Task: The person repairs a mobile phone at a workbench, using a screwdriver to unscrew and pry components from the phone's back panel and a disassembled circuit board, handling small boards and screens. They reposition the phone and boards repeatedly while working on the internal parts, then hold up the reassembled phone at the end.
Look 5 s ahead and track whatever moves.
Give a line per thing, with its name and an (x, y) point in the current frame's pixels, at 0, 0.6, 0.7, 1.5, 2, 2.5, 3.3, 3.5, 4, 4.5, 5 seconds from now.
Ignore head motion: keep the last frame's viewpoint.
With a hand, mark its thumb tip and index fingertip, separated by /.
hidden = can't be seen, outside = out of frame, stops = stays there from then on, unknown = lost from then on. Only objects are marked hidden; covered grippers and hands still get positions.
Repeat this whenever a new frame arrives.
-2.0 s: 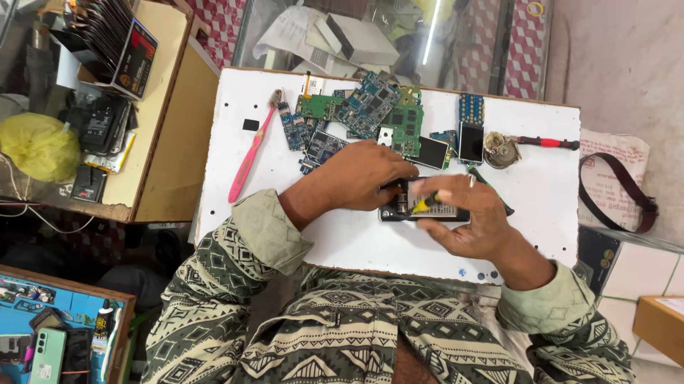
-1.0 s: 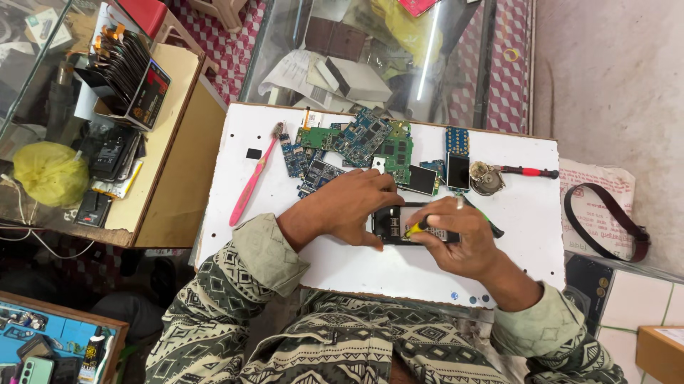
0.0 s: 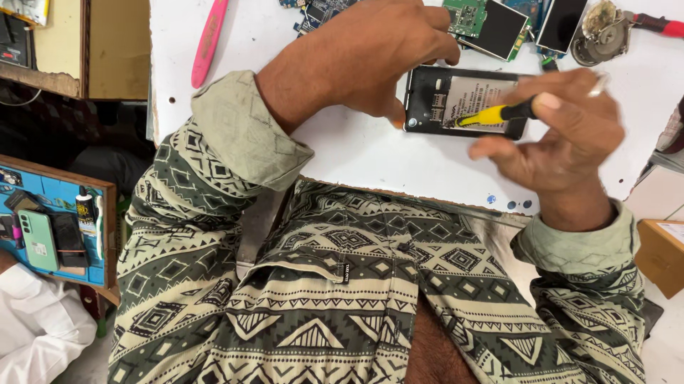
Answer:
yellow and black screwdriver: (492, 115) (482, 116) (482, 120) (591, 75) outside outside (633, 59) (620, 62) (625, 64) (633, 74) (640, 73)
left hand: (395, 118)/(445, 59) (403, 53)/(433, 40) (403, 50)/(432, 39) (417, 5)/outside unknown
right hand: (472, 147)/(554, 94) (477, 146)/(538, 88) (477, 146)/(539, 91) (572, 85)/(636, 54) outside outside (596, 50)/(611, 31) (591, 49)/(598, 28) (588, 61)/(601, 51) (585, 75)/(608, 61) (600, 67)/(612, 53)

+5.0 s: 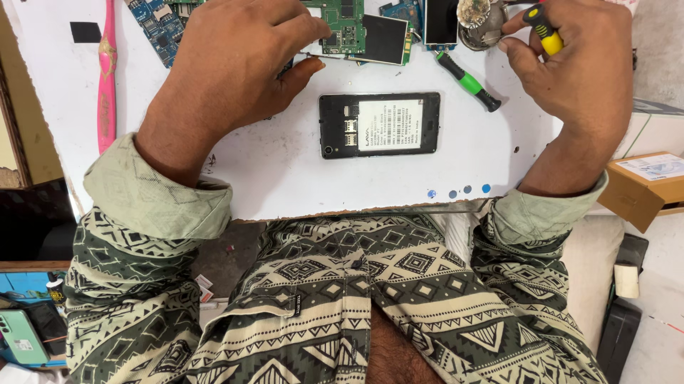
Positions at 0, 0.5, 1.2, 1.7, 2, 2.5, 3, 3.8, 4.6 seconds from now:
yellow and black screwdriver: (549, 41) (559, 34) (549, 18) (547, 34) (541, 36) (533, 20) (542, 18) (568, 27) (573, 37)
round metal magnet with scrap parts: (481, 22) (481, 22) (482, 20) (484, 16) (485, 14) (489, 8) (491, 12) (498, 23) (507, 35)
left hand: (315, 65)/(314, 36) (311, 66)/(312, 35) (316, 68)/(316, 36) (321, 69)/(318, 34) (320, 69)/(324, 38) (330, 76)/(332, 42) (335, 76)/(337, 42) (334, 74)/(334, 40) (332, 75)/(332, 40)
right hand: (513, 43)/(518, 28) (524, 37)/(527, 26) (528, 15)/(535, 18) (499, 33)/(513, 17) (511, 38)/(511, 22) (478, 35)/(516, 4) (517, 13)/outside (546, 24)/(540, 12) (547, 40)/(543, 23)

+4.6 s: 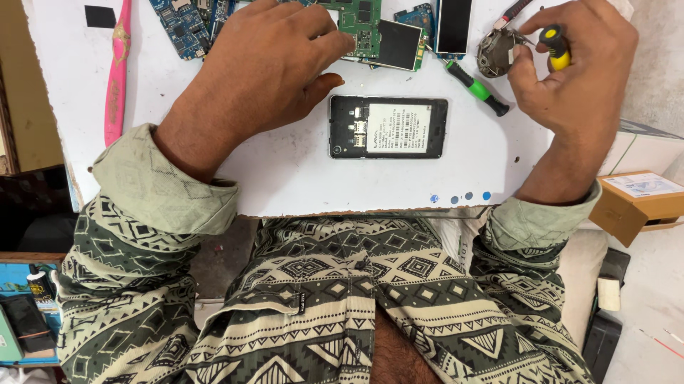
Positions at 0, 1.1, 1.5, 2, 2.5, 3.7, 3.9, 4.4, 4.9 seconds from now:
yellow and black screwdriver: (559, 58) (510, 53) (499, 86) (425, 108) (434, 96) (483, 100) (491, 102) (486, 104) (480, 92)
round metal magnet with scrap parts: (500, 52) (488, 50) (507, 39) stops
red and black screwdriver: (517, 9) outside stops
left hand: (335, 80)/(338, 47) (333, 81)/(339, 48) (363, 96)/(372, 65) (387, 107)/(381, 93) (378, 89)/(380, 82) (391, 96)/(386, 82) (393, 96)/(388, 82) (394, 99)/(389, 84) (378, 101)/(389, 67)
right hand: (535, 59)/(532, 43) (512, 55)/(516, 38) (488, 73)/(497, 70) (388, 96)/(396, 93) (407, 89)/(406, 91) (471, 122)/(508, 79) (476, 126)/(511, 83) (470, 127)/(510, 85) (462, 107)/(556, 59)

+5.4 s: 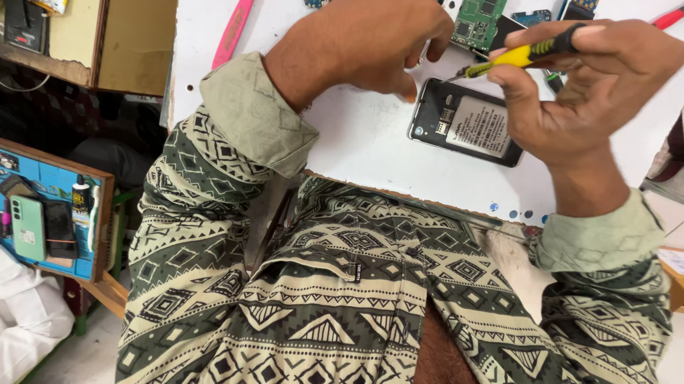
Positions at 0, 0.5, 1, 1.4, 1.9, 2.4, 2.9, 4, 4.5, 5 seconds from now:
yellow and black screwdriver: (512, 59) (502, 56) (495, 58) (490, 56) (472, 61) (461, 51) (455, 49) (448, 53) (452, 54) (462, 48)
left hand: (409, 96)/(424, 55) (409, 112)/(403, 70) (406, 112)/(398, 68) (404, 108)/(399, 65) (401, 101)/(404, 59) (403, 72)/(451, 2) (397, 102)/outside (401, 107)/outside (400, 106)/outside (404, 93)/outside
right hand: (496, 68)/(590, 35) (483, 70)/(570, 38) (480, 74)/(559, 43) (475, 73)/(549, 42) (455, 84)/(527, 42) (430, 74)/(497, 19) (426, 68)/(480, 23) (423, 78)/(467, 28) (435, 74)/(481, 29) (434, 70)/(489, 27)

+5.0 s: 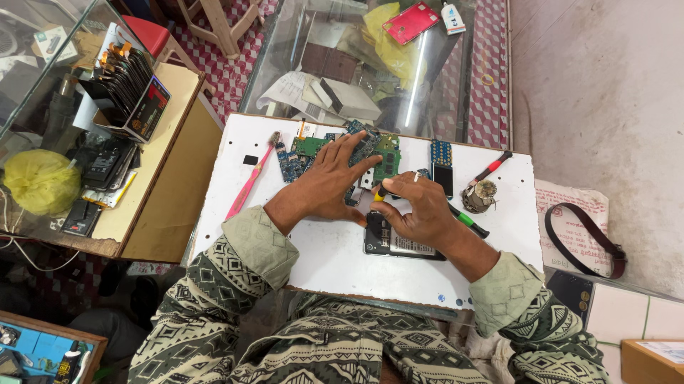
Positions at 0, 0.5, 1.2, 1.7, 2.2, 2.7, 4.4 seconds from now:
yellow and black screwdriver: (379, 194) (376, 201) (381, 196) (372, 195) (373, 194) (376, 195) (440, 192)
left hand: (364, 228)/(381, 157) (358, 249)/(383, 163) (357, 252)/(383, 161) (356, 250)/(382, 162) (356, 250)/(381, 163) (355, 249)/(382, 165) (358, 192)/(351, 176)
right hand: (371, 209)/(385, 182) (373, 212)/(384, 188) (370, 209)/(387, 180) (371, 209)/(379, 181) (371, 210)/(382, 184) (368, 210)/(386, 181) (427, 199)/(422, 181)

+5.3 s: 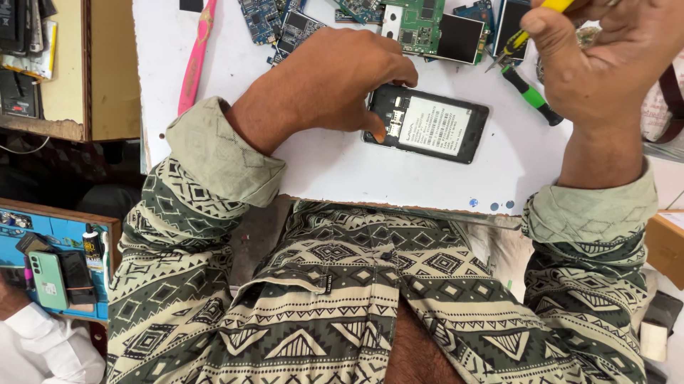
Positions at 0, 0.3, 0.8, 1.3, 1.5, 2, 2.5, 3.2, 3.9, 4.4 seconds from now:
yellow and black screwdriver: (545, 13) (543, 13) (538, 4) (514, 6) (515, 3) (514, 2) (488, 19) (492, 16) outside outside
left hand: (375, 133)/(402, 84) (375, 135)/(404, 81) (417, 104)/(428, 55) (440, 70)/(435, 42) (438, 66)/(431, 42) (435, 52)/(424, 44) (432, 31)/(426, 24) (430, 30)/(441, 37) (434, 43)/(435, 6) (436, 42)/(435, 8)
right hand: (552, 17)/(571, 12) (561, 12)/(579, 8) outside outside outside outside (508, 7)/outside (517, 3)/outside outside outside

